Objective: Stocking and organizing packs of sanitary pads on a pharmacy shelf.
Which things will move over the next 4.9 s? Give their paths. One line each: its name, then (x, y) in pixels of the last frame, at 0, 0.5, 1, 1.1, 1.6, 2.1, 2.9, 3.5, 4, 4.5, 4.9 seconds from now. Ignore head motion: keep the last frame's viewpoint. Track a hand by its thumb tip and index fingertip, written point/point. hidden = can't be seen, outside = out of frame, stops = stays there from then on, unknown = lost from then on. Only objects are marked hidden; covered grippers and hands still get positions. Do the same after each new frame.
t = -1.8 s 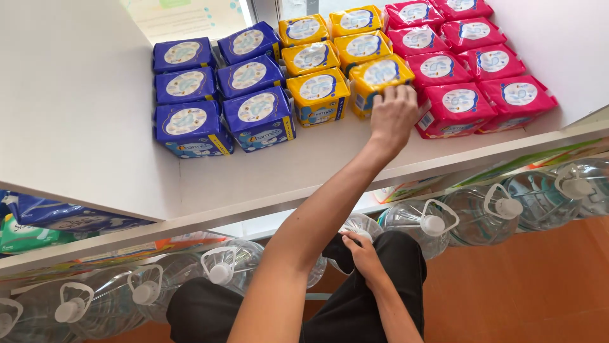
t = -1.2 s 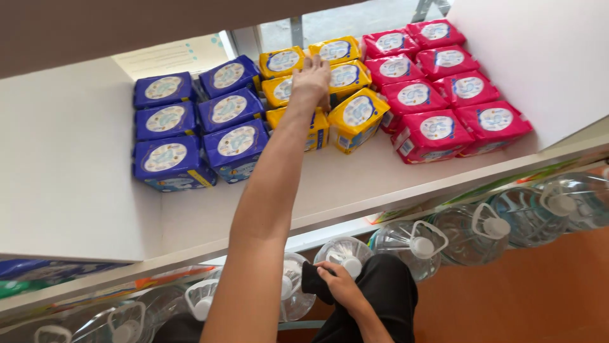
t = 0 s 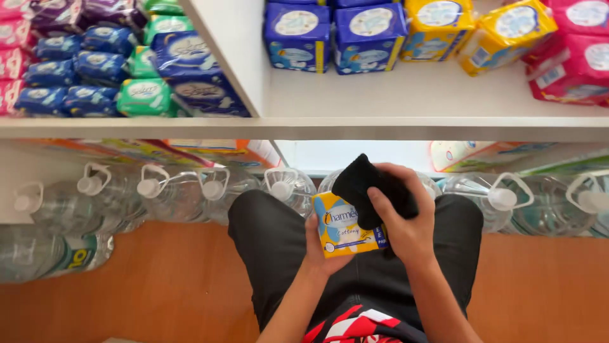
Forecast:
black cloth: (366, 186) (337, 200) (340, 203) (349, 200) (327, 209) (336, 184) (328, 180) (328, 195) (328, 187) (338, 209) (320, 211)
yellow sanitary pad pack: (348, 225) (334, 224) (326, 221) (331, 227) (321, 206) (324, 211) (319, 218) (308, 205) (318, 217) (324, 205) (325, 202)
left hand: (313, 210)/(348, 198) (316, 213)/(335, 207) (312, 207)/(334, 209) (320, 208)/(337, 209) (303, 195)/(321, 194) (309, 197)/(321, 196) (304, 198)/(317, 194) (297, 194)/(305, 176) (316, 201)/(322, 180) (345, 235)/(320, 183) (337, 236)/(317, 185)
right hand: (369, 189)/(377, 166) (338, 227)/(326, 209) (332, 198)/(327, 191) (334, 190)/(336, 189) (323, 215)/(322, 190) (331, 190)/(324, 173) (322, 187)/(318, 167) (329, 203)/(319, 182) (328, 195)/(318, 172) (330, 203)/(317, 187) (323, 218)/(309, 201)

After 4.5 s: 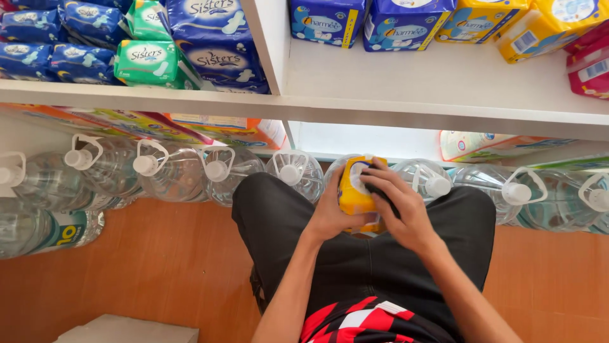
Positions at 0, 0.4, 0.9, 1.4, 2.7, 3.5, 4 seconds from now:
black cloth: (383, 196) (359, 197) (390, 176) (382, 180) (403, 184) (417, 135) (415, 144)
yellow sanitary pad pack: (360, 191) (358, 187) (373, 200) (385, 171) (370, 185) (382, 156) (384, 150)
left hand: (381, 223)/(354, 167) (368, 223)/(348, 168) (378, 230)/(365, 174) (387, 212)/(377, 152) (373, 193)/(362, 167) (379, 147)/(384, 139) (375, 142)/(383, 136)
right hand: (373, 189)/(361, 171) (362, 204)/(348, 184) (386, 186)/(376, 167) (383, 200)/(369, 175) (399, 204)/(388, 181) (418, 153)/(411, 125) (417, 173)/(404, 142)

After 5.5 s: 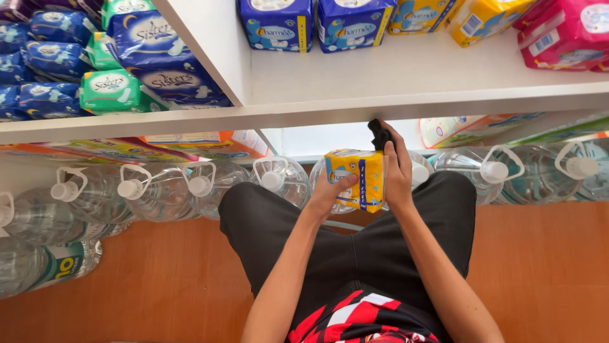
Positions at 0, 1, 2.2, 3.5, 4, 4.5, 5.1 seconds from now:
black cloth: (380, 134) (352, 182) (401, 206) hidden hidden (420, 197) (310, 227)
yellow sanitary pad pack: (355, 180) (366, 211) (496, 38) (489, 25) stops
yellow sanitary pad pack: hidden hidden outside outside (402, 103) (337, 225) (310, 217)
left hand: (362, 173)/(350, 165) (364, 202)/(357, 173) (473, 73)/(456, 31) outside outside (318, 215)/(313, 198) (293, 211)/(317, 204)
right hand: (387, 149)/(378, 128) (362, 179)/(349, 167) (397, 179)/(392, 185) unknown

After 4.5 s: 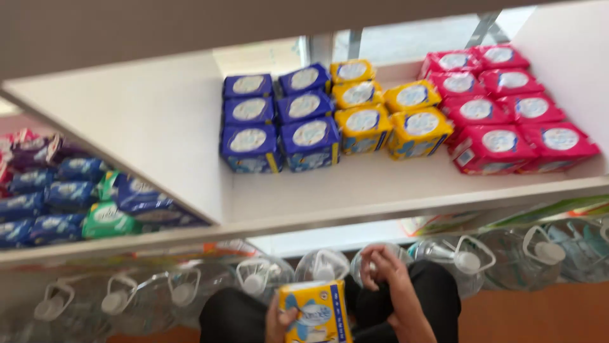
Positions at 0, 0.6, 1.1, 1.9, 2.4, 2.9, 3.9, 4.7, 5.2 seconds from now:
black cloth: (372, 286) (264, 325) (306, 273) (322, 273) (315, 295) (323, 301) (314, 281) (313, 302) (317, 295)
yellow sanitary pad pack: (313, 313) (281, 308) (306, 291) (321, 305) (310, 300) (315, 310) (327, 316) (316, 304) (316, 315)
left hand: (292, 304)/(288, 285) (262, 303)/(286, 293) (278, 286)/(301, 273) (309, 301)/(314, 291) (296, 296)/(310, 285) (328, 329)/(309, 274) (331, 342)/(317, 287) (324, 330)/(308, 282) (329, 337)/(309, 281)
right hand: (369, 257)/(359, 257) (263, 312)/(246, 301) (296, 274)/(290, 263) (322, 281)/(314, 268) (309, 296)/(308, 275) (315, 292)/(308, 285) (308, 285)/(301, 279) (306, 304)/(297, 296) (308, 295)/(298, 288)

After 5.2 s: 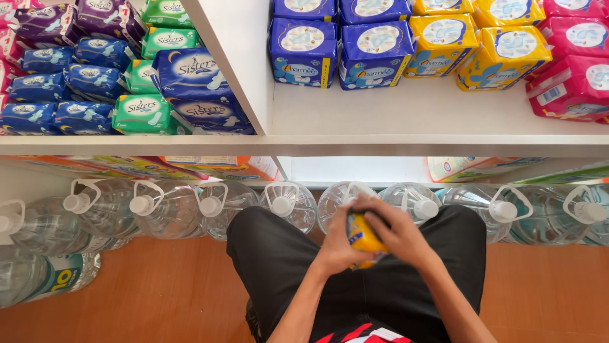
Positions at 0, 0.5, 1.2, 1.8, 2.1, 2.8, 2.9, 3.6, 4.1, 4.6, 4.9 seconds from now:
black cloth: (378, 217) (394, 207) (399, 202) (391, 197) (386, 195) (378, 201) (378, 201) (379, 203) (354, 222) (366, 211) (372, 205)
yellow sanitary pad pack: (364, 238) (383, 239) (364, 222) (347, 217) (356, 225) (364, 236) (359, 232) (342, 215) (359, 211) (341, 222) (367, 237)
left hand: (381, 258)/(361, 206) (383, 267)/(373, 212) (358, 229)/(357, 210) (360, 224)/(338, 197) (349, 226)/(357, 210) (368, 260)/(354, 204) (366, 257)/(353, 201) (324, 208)/(347, 203) (340, 212)/(360, 205) (335, 214)/(353, 204) (363, 238)/(363, 221)
right hand: (369, 216)/(357, 208) (395, 200)/(382, 194) (404, 200)/(395, 186) (364, 225)/(353, 202) (377, 198)/(369, 179) (380, 205)/(363, 195) (373, 223)/(353, 215) (367, 207)/(368, 179) (352, 211)/(350, 188) (357, 213)/(353, 195) (369, 202)/(355, 195)

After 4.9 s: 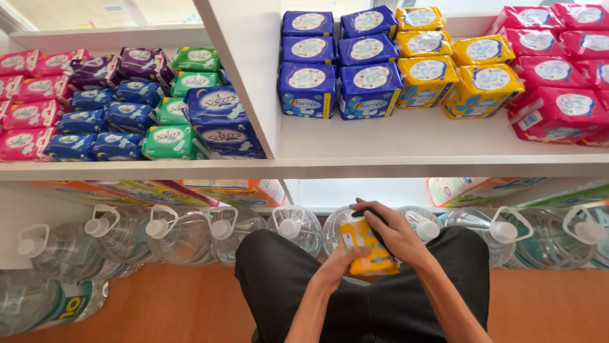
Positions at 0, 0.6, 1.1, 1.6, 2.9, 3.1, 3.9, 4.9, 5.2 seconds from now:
black cloth: (371, 217) (437, 252) (426, 244) (419, 245) (417, 254) (416, 255) (383, 229) (401, 245) (398, 240)
yellow sanitary pad pack: (368, 248) (427, 197) (525, 123) (516, 108) (507, 72) stops
pink sanitary pad pack: (559, 115) (559, 115) (559, 115) (559, 115) (573, 125) (549, 112) (373, 250) (373, 266) (371, 260)
left hand: (364, 250)/(365, 236) (442, 227)/(392, 173) (506, 154)/(476, 109) (499, 149)/(500, 137) (560, 148)/(531, 113) (542, 135)/(515, 103) (353, 233)/(367, 230) (356, 262)/(370, 246) (359, 261)/(367, 252)
right hand: (368, 214)/(355, 208) (442, 203)/(428, 199) (435, 213)/(418, 216) (424, 219)/(411, 218) (421, 229)/(410, 234) (426, 229)/(413, 231) (374, 225)/(374, 207) (396, 252)/(399, 223) (394, 245)/(394, 224)

